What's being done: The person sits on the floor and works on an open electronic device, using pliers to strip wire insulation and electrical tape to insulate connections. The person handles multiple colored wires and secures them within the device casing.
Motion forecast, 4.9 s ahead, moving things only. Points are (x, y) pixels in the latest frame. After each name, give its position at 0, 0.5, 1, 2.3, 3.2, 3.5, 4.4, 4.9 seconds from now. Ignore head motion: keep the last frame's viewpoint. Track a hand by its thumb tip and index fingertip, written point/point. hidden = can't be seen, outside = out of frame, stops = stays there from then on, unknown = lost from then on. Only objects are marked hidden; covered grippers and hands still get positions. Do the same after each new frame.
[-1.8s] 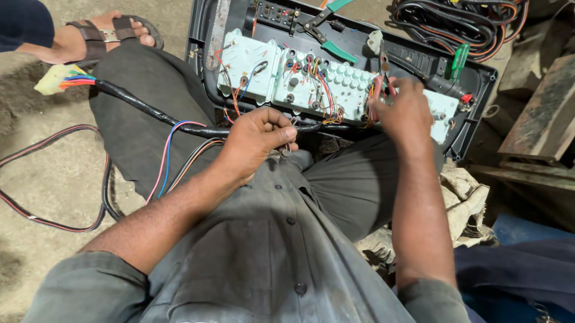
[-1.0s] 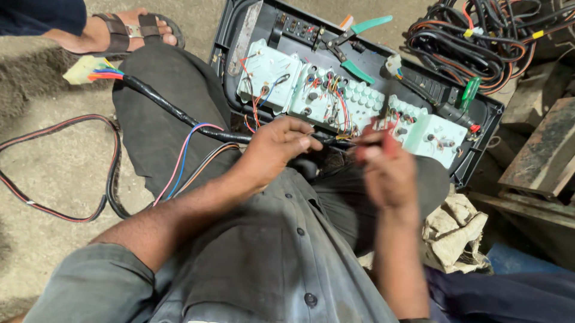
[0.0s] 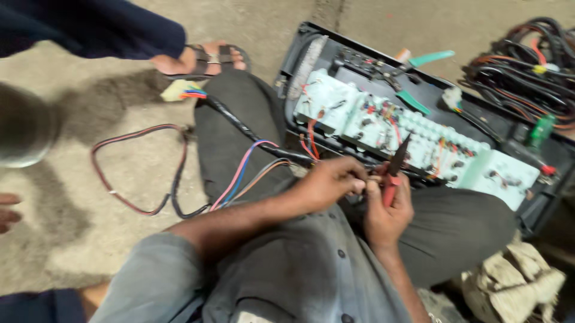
red-handled long-nose pliers: (393, 172) (383, 168) (389, 172) (355, 174) (353, 175) (352, 183) (349, 169) (343, 168)
left hand: (362, 184)/(362, 177) (349, 185)/(348, 179) (349, 171)/(352, 171) (344, 168)/(347, 175) (346, 171)/(350, 172) (340, 179)/(341, 176) (340, 159)/(339, 155) (331, 159)/(333, 157)
right hand: (372, 180)/(377, 173) (362, 179)/(366, 176) (368, 201)/(367, 188) (359, 200)/(359, 185) (358, 199)/(358, 182) (357, 219)/(349, 219) (346, 197)/(349, 180) (344, 195)/(344, 180)

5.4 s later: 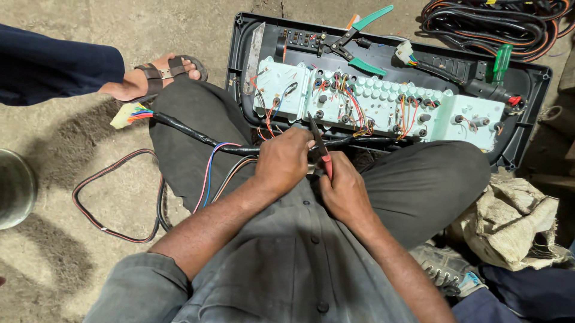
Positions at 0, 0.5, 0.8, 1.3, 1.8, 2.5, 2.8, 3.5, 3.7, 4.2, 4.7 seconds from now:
red-handled long-nose pliers: (323, 151) (324, 151) (320, 158) (352, 142) (332, 142) (346, 147) (333, 159) (326, 157) (326, 157) (322, 156) (324, 161)
left hand: (311, 142)/(309, 140) (310, 141)/(306, 144) (308, 145)/(304, 148) (289, 157)/(289, 167) (295, 173)/(301, 185) (315, 145)/(316, 146) (317, 146)/(313, 142) (313, 151)/(315, 153) (315, 161)/(312, 151) (311, 151)/(308, 150) (312, 155)/(316, 160)
right hand: (326, 173)/(325, 158) (326, 175)/(323, 170) (327, 188)/(317, 186) (339, 169)/(331, 161) (314, 168)/(312, 168) (331, 178)/(326, 159) (330, 194)/(319, 169) (335, 183)/(331, 163) (335, 192)/(323, 173) (329, 188)/(323, 161) (332, 186)/(326, 159)

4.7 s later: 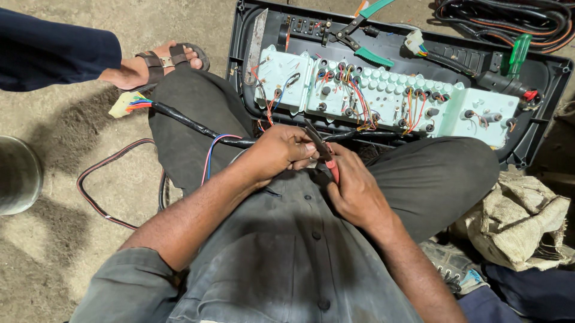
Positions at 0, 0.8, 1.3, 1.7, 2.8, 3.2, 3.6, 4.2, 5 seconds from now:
red-handled long-nose pliers: (326, 155) (329, 157) (335, 162) (345, 154) (430, 61) (438, 65) stops
left hand: (314, 148)/(319, 154) (316, 154)/(317, 147) (321, 159)/(320, 157) (311, 155)/(313, 166) (277, 96)/(282, 99) (287, 105)/(288, 106) (314, 104)/(314, 102) (317, 105)/(318, 106) (315, 101)/(316, 101)
right hand: (334, 181)/(328, 153) (341, 185)/(329, 173) (357, 200)/(343, 201) (362, 192)/(354, 184) (421, 74)/(430, 65) (322, 122)/(329, 105) (328, 112)/(331, 108) (328, 112)/(327, 107) (332, 111)/(336, 110)

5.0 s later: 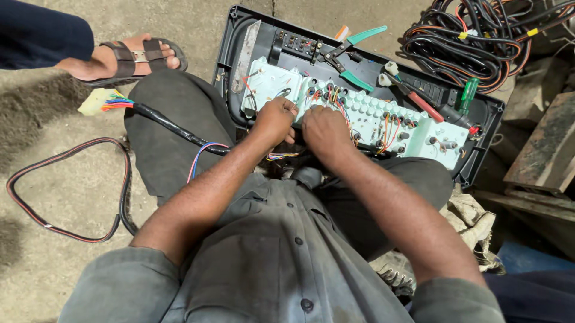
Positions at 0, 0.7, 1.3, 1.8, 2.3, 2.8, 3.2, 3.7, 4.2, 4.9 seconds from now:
right hand: (311, 123)/(315, 122) (318, 131)/(321, 129) (317, 130)/(325, 129) (315, 129)/(327, 129) (317, 134)/(322, 124) (318, 129)/(322, 125) (323, 130)/(328, 132) (317, 134)/(329, 133) stops

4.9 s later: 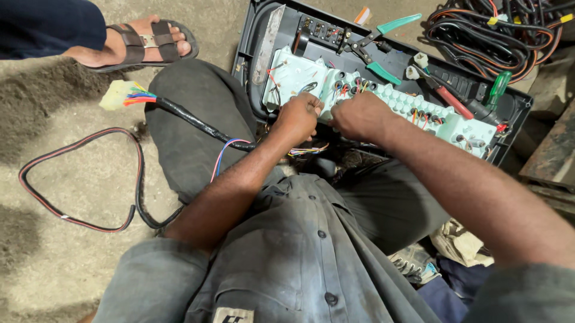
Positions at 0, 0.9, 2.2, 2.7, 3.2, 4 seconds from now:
dark grey bulb socket: hidden hidden (355, 129) (336, 146) (329, 148) (333, 183)
small glass bulb: hidden hidden (360, 118) (325, 146) hidden hidden
left hand: (320, 109)/(318, 109) (320, 109)/(318, 109) (314, 115)/(319, 118) (310, 110)/(313, 114) (323, 116)/(317, 119) (299, 144)/(299, 147)
right hand: (336, 127)/(347, 122) (339, 127)/(350, 127) (366, 134)/(346, 135) (343, 152)/(337, 137) (323, 150)/(323, 143) (330, 189)/(333, 186)

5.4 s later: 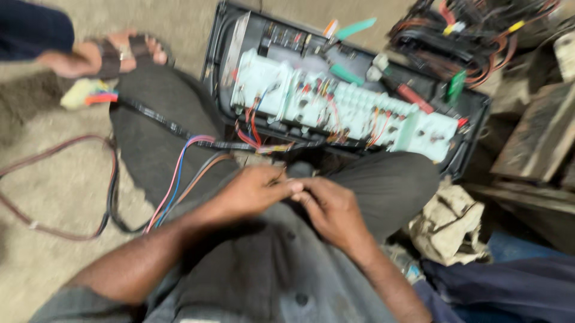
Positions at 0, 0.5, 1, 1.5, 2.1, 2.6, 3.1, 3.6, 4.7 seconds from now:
grey bulb holder with thin wire leads: hidden hidden hidden hidden (287, 152) (292, 168) (296, 174) (296, 180) (300, 187)
small glass bulb: hidden hidden (325, 192) (317, 188) (312, 173) (306, 173) (307, 179) (303, 183) (306, 192)
left hand: (298, 189)/(284, 193) (297, 208)/(286, 214) (332, 68)/(313, 70) (322, 31)/(314, 44) (280, 135)/(286, 142) (285, 151)/(289, 156) (289, 159)/(287, 161) (290, 167)/(287, 168) (297, 172)/(297, 180)
right hand: (297, 194)/(298, 183) (303, 222)/(307, 220) (324, 200)/(321, 186) (316, 196)/(312, 184) (313, 178)/(316, 165) (310, 180)/(313, 166) (308, 183)/(314, 172) (308, 186)/(311, 179) (309, 191)/(308, 185)

